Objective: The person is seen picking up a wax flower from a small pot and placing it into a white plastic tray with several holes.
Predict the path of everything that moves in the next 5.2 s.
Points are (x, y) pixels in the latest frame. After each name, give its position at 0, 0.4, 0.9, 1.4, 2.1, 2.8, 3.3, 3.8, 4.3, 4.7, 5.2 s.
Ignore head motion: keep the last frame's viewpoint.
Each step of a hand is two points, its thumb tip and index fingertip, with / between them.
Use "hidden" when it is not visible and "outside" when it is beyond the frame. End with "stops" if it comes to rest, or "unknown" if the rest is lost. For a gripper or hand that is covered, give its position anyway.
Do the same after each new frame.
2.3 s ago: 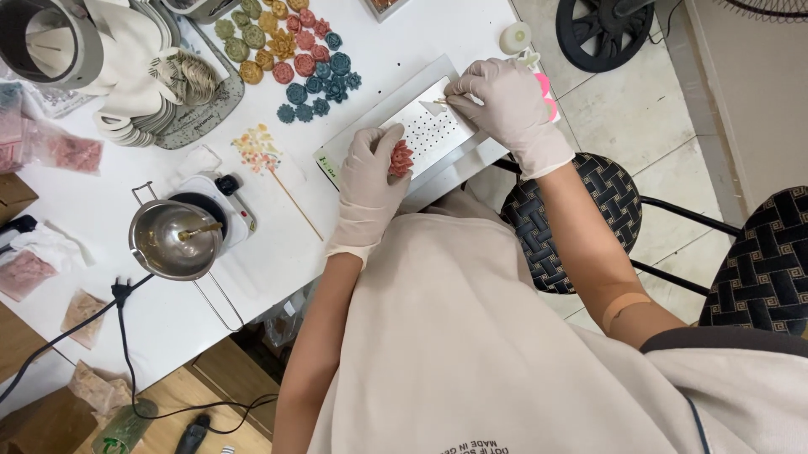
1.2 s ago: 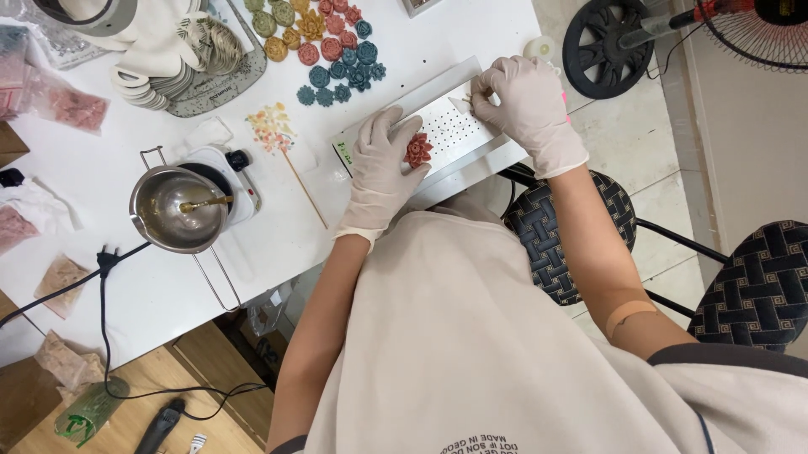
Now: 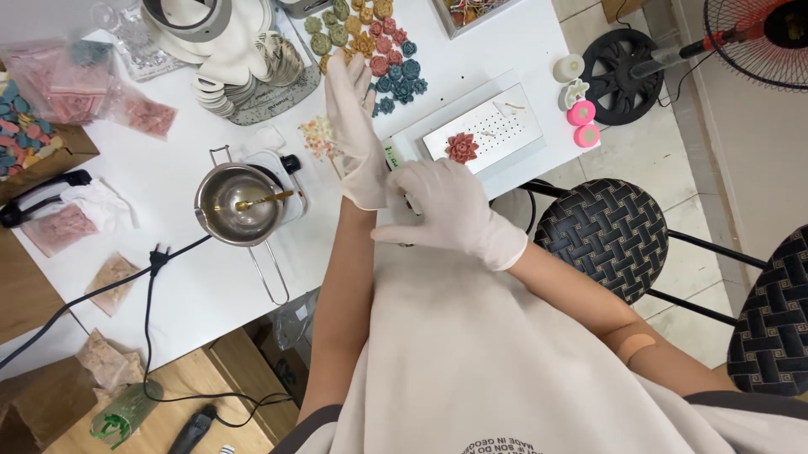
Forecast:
short white candle wick: (491, 131) (491, 131) (491, 131) (491, 131) (512, 126) (486, 119) (447, 123) (444, 129) (440, 126) (438, 125) (446, 117)
left hand: (331, 68)/(339, 49) (346, 70)/(338, 54) (338, 94)/(360, 77) (535, 264)/(504, 240) (528, 221)/(510, 220) (478, 129)/(479, 117) (440, 125)/(441, 132) (437, 125)/(436, 138) (433, 121)/(430, 136) (425, 123)/(433, 120) (441, 129)/(448, 112)
right hand: (375, 234)/(399, 188) (348, 206)/(362, 196) (332, 238)/(340, 226) (625, 164)/(599, 106) (510, 137)/(518, 121) (488, 132)/(485, 132) (463, 131)/(449, 137) (454, 143)/(448, 133) (444, 143)/(450, 124) (447, 138)/(450, 128) (460, 125)/(453, 124)

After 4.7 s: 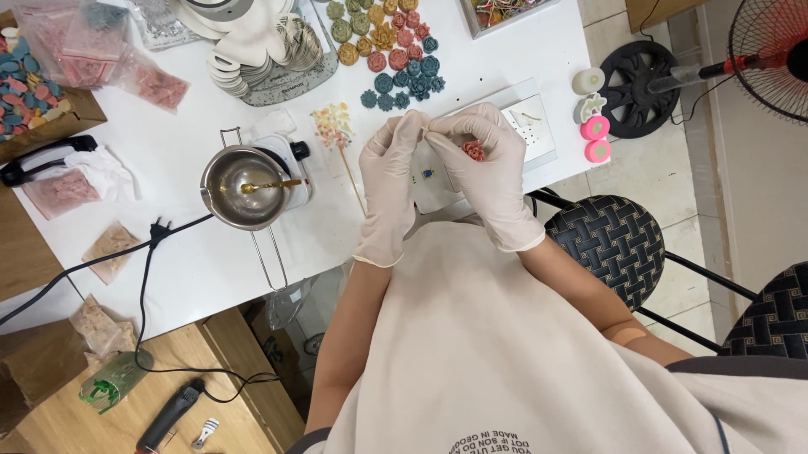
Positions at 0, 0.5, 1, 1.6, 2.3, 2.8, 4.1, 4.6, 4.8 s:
short white candle wick: (424, 125) (432, 118) (436, 124) (440, 119) (452, 122) (455, 121) (466, 125) (475, 129) (481, 131)
left hand: (412, 121)/(421, 119) (426, 129)/(436, 113) (429, 126)/(436, 113) (431, 127)/(431, 118) (444, 129)/(444, 121) (447, 132)/(450, 124) (457, 131)/(463, 123) (470, 131)/(473, 128) (477, 134)/(480, 131)
right hand: (432, 139)/(435, 129) (446, 127)/(440, 126) (446, 133)/(439, 128) (449, 129)/(443, 129) (464, 130)/(455, 132) (467, 129)/(458, 129) (475, 135)/(475, 127) (484, 139)/(485, 134) (487, 142)/(488, 138)

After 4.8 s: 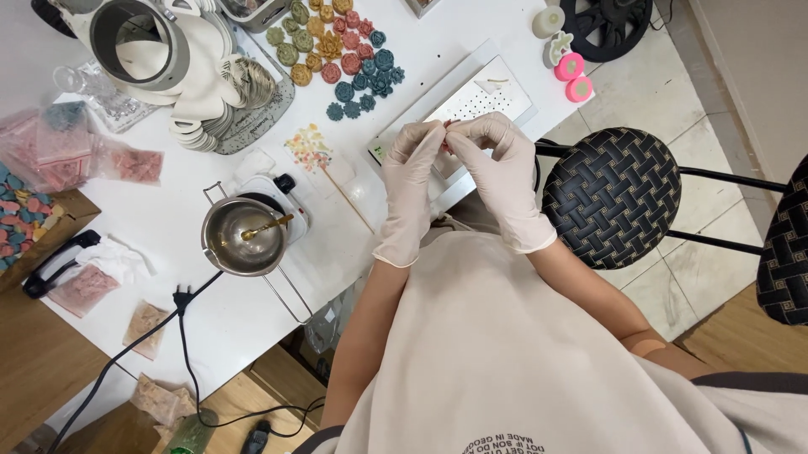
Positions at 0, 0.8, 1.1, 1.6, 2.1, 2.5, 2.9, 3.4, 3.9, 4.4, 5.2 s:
red succulent-shaped wax flower: (447, 136) (450, 138) (443, 134) (438, 125) (439, 124) (441, 125) (441, 126) (445, 123) stops
short white candle wick: (446, 126) (465, 132) (459, 128) (453, 125) (451, 124) (452, 124) (452, 125) (455, 120) stops
left hand: (440, 135)/(442, 131) (462, 158)/(446, 116) (452, 150)/(435, 108) (448, 145)/(430, 102) (449, 144)/(434, 103) (450, 145)/(438, 104) (452, 146)/(441, 107) (452, 141)/(445, 101) (441, 139)/(424, 101) (449, 144)/(431, 102) (451, 142)/(434, 101)
right hand: (451, 141)/(451, 135) (475, 135)/(471, 133) (468, 136)/(469, 125) (461, 132)/(466, 124) (454, 128)/(465, 124) (453, 129)/(465, 127) (453, 130)/(464, 130) (456, 129)/(463, 124) (459, 127)/(467, 108) (455, 126)/(458, 110) (454, 126)/(463, 118)

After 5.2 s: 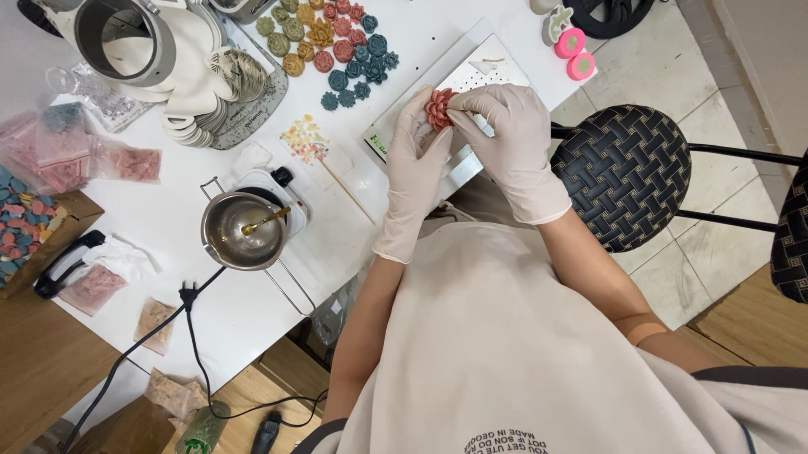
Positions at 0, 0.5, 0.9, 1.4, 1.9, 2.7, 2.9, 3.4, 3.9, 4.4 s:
red succulent-shaped wax flower: (439, 108) (441, 111) (437, 109) (402, 129) (334, 148) (294, 100) stops
left hand: (449, 132)/(429, 89) (450, 136)/(433, 90) (440, 132)/(421, 91) (410, 142)/(400, 111) (354, 156)/(343, 132) (327, 196)/(323, 179) (329, 195)/(325, 177) (339, 192)/(338, 174) (344, 185)/(342, 169) (354, 180)/(352, 165)
right hand: (451, 115)/(460, 107) (452, 118)/(456, 107) (451, 126)/(460, 93) (418, 153)/(407, 102) (359, 158)/(348, 122) (317, 110)/(313, 75) (323, 98)/(318, 67) (331, 70)/(326, 52) (336, 74)/(328, 59) (336, 73)/(330, 59)

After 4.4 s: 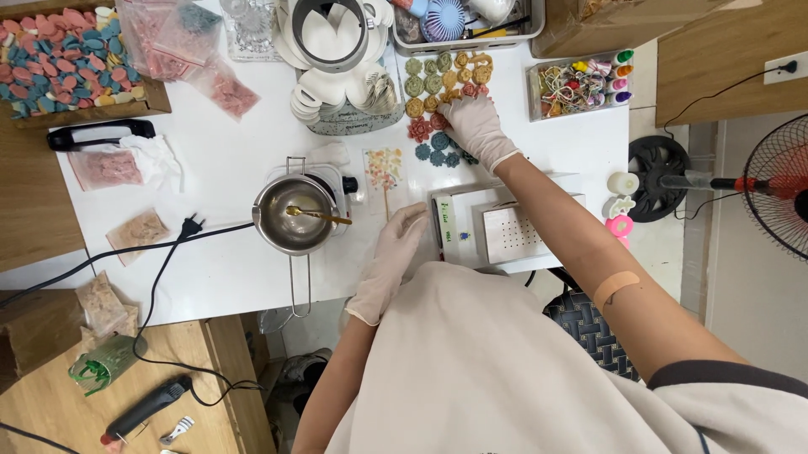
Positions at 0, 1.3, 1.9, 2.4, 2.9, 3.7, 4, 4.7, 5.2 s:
round pink wax flower: (439, 120) (433, 185) (360, 263) (367, 289) (325, 234) (326, 208) (331, 202) (337, 201) (328, 198)
thin wooden skewer: (385, 199) (385, 199) (385, 199) (389, 214) (388, 231) (367, 235) (369, 233) (371, 237) (357, 238)
left hand: (424, 221)/(424, 207) (403, 209)/(411, 196) (351, 268)/(359, 250) (349, 300)/(362, 275) (308, 245)/(318, 226) (307, 213)/(325, 202) (312, 205)/(328, 196) (321, 200)/(339, 196) (310, 198)/(328, 192)
right hand: (444, 125)/(448, 113) (435, 202)/(442, 179) (395, 232)/(411, 228) (393, 237)/(402, 230) (416, 242)/(410, 231) (388, 248)/(387, 240) (388, 247)/(388, 239) (385, 254)/(386, 248) (375, 253)/(373, 250)

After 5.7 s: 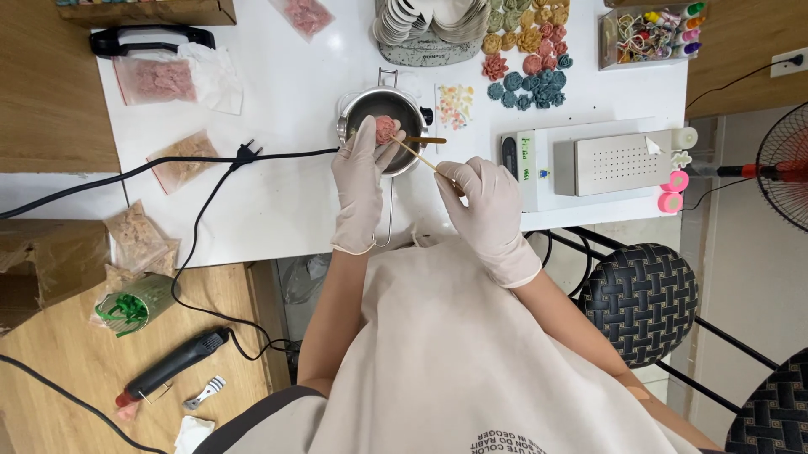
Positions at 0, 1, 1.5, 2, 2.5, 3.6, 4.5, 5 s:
right hand: (441, 178)/(444, 170) (436, 175)/(444, 174) (438, 175)/(445, 173) (440, 174)/(446, 172) (434, 175)/(441, 175) (434, 168)/(442, 171) (433, 166)/(441, 169) (428, 165)/(438, 169)

